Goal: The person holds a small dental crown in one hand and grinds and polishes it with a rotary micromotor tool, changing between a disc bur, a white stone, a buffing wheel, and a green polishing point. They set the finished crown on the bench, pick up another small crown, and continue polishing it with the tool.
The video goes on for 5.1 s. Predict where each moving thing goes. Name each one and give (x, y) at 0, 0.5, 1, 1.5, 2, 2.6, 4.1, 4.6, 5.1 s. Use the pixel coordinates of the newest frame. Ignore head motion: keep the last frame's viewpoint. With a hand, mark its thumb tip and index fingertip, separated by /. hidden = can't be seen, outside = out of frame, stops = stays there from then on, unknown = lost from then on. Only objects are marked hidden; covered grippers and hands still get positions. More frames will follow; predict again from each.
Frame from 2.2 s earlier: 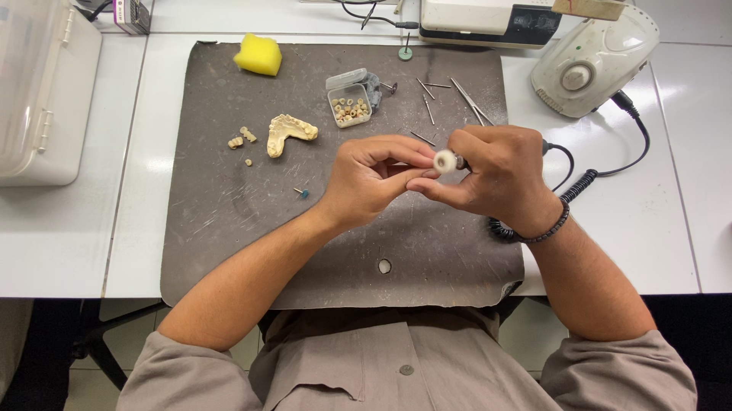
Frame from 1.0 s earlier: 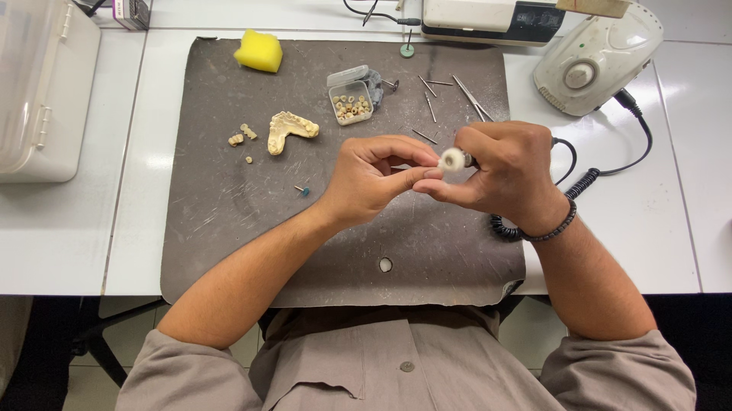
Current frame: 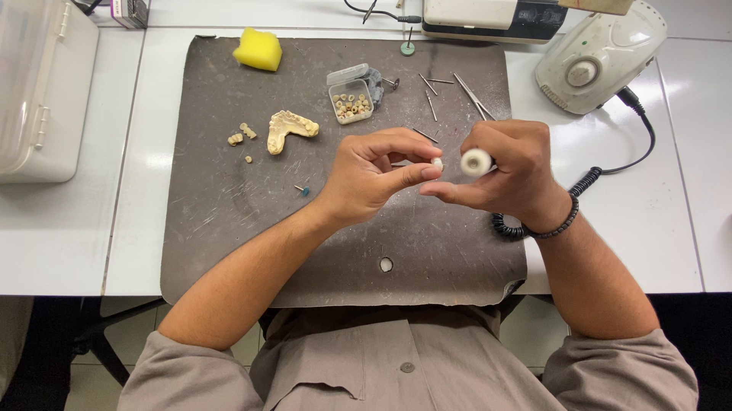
black rotary micromotor handpiece with buffing wheel: (489, 163) (469, 167) (471, 165) (483, 157) (483, 165) (475, 158) (501, 149) stops
right hand: (423, 191)/(476, 168) (410, 190)/(475, 173) (411, 194)/(475, 176) (415, 184)/(483, 166) stops

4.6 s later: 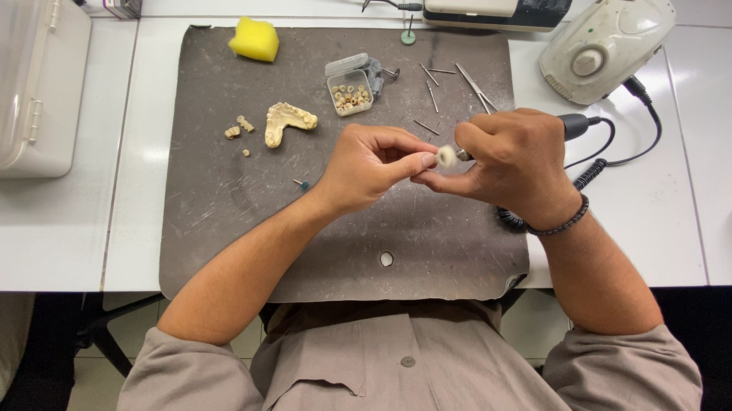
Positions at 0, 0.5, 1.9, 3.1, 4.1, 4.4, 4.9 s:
black rotary micromotor handpiece with buffing wheel: (503, 143) (504, 142) (489, 159) (474, 155) (497, 155) (495, 160) (481, 154)
small white dental crown: (437, 158) hidden (428, 133) (441, 162) (432, 137) (432, 140) (442, 166)
left hand: (427, 159)/(435, 153) (424, 159)/(433, 153) (422, 147)/(434, 122) (430, 169)/(440, 155) (427, 150)/(434, 130) (425, 151)/(431, 133) (432, 171)/(442, 158)
right hand: (417, 171)/(482, 160) (416, 171)/(482, 161) (439, 147)/(441, 133) (415, 178)/(481, 162) (436, 144)/(441, 130) (438, 149)/(441, 133) (421, 182)/(479, 164)

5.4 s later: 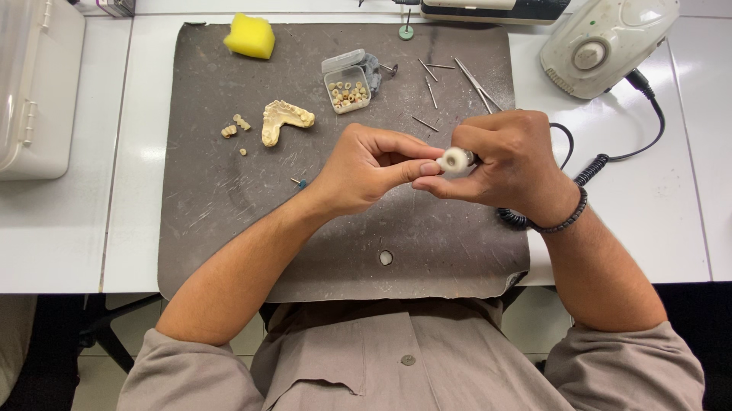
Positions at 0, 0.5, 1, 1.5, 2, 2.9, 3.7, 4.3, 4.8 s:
black rotary micromotor handpiece with buffing wheel: (475, 159) (475, 157) (474, 159) (475, 158) (478, 153) (476, 155) (519, 122) (597, 208) (554, 136)
small white dental crown: (441, 164) (442, 165) (439, 155) (439, 155) (442, 155) (432, 137) (383, 66) (400, 92) (408, 94)
left hand: (429, 169)/(441, 156) (428, 168)/(442, 154) (426, 161)/(438, 148) (426, 160)/(439, 148) (429, 160)/(441, 149) (418, 140)/(431, 128) (373, 75)/(382, 60) (392, 103)/(399, 89) (401, 108)/(404, 92)
right hand: (419, 181)/(474, 171) (417, 179)/(473, 168) (417, 172)/(471, 167) (415, 173)/(471, 166) (418, 171)/(479, 162) (421, 175)/(463, 161) (544, 115)/(513, 124) (582, 219)/(573, 207) (487, 119)/(492, 82)

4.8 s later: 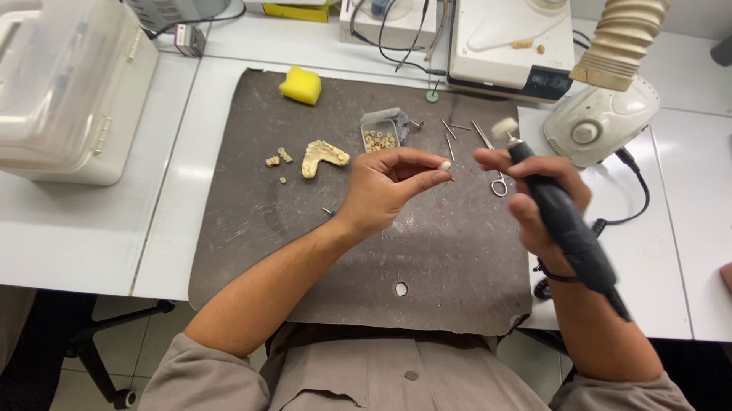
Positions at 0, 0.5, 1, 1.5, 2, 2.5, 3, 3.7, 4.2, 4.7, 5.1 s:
black rotary micromotor handpiece with buffing wheel: (564, 219) (531, 243) (553, 245) (551, 244) (561, 239) (562, 234) (560, 235) (561, 237) (562, 236) (565, 238) (563, 242)
small white dental crown: (445, 167) (456, 181) (459, 195) (459, 199) (459, 203) stops
left hand: (438, 177)/(441, 165) (446, 190)/(454, 179) (453, 203)/(459, 192) (454, 205)/(460, 194) (451, 208)/(460, 195) (451, 213)/(458, 201) stops
right hand: (512, 199)/(516, 170) (489, 221)/(494, 186) (487, 212)/(496, 192) (480, 210)/(496, 195) (488, 213)/(498, 195) (490, 213)/(498, 197) stops

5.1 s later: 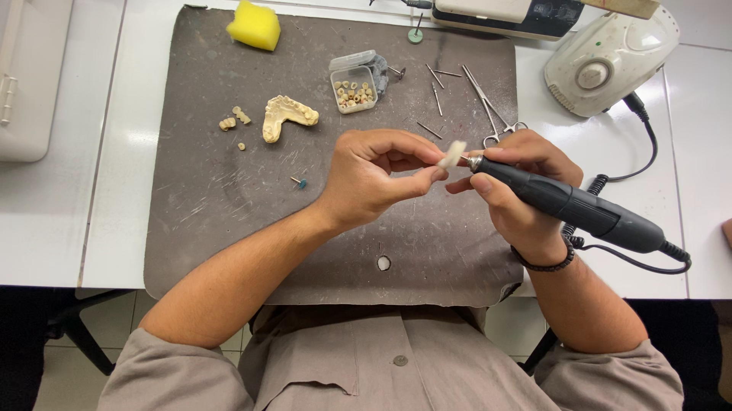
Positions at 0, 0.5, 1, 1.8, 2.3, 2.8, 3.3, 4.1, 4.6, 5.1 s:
black rotary micromotor handpiece with buffing wheel: (565, 203) (563, 202) (569, 200) (529, 227) (564, 209) (564, 208) (579, 195) (552, 160) (562, 157) (567, 159)
small white dental crown: (443, 164) (439, 164) (441, 163) (440, 154) (444, 156) (444, 160) (446, 148) (423, 324) hidden hidden
left hand: (432, 174)/(437, 160) (433, 172)/(437, 160) (435, 175)/(436, 159) (432, 164)/(445, 147) (438, 170)/(449, 150) (440, 166)/(452, 149) (438, 160)/(453, 148) (464, 278)/(464, 267) (349, 213)/(378, 207) (358, 219)/(382, 212)
right hand: (479, 176)/(489, 158) (477, 176)/(484, 153) (514, 155)/(505, 125) (461, 168)/(477, 145) (477, 167)/(490, 146) (474, 176)/(489, 156) (500, 168)/(509, 154) (496, 118)/(506, 106) (497, 116)/(508, 105) (502, 115)/(513, 107)

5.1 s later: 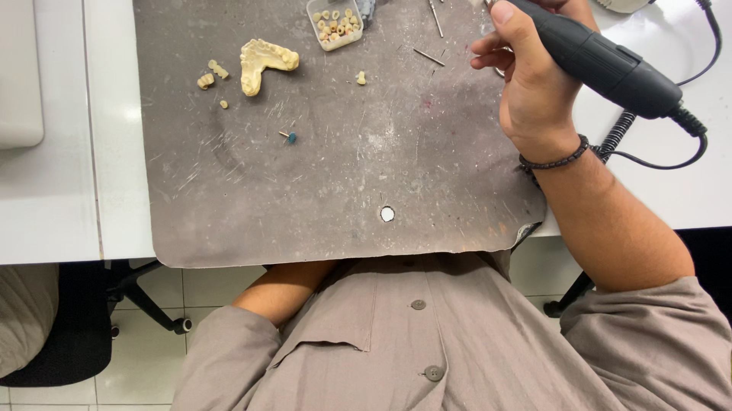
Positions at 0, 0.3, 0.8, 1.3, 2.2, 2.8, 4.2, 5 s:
black rotary micromotor handpiece with buffing wheel: (592, 57) (595, 50) (598, 50) (687, 59) (402, 74) (364, 70) (393, 122) (396, 129)
left hand: (355, 162)/(381, 152) (349, 165)/(372, 154) (304, 260)/(308, 257) (315, 196)/(319, 182) (447, 106)/(431, 73) (408, 41)/(400, 90) (429, 110)/(410, 132) (431, 123)/(413, 137)
right hand: (507, 11)/outside (510, 7)/outside outside outside (467, 125)/(450, 149) (391, 123)/(390, 92) (402, 102)/outside (416, 34)/outside

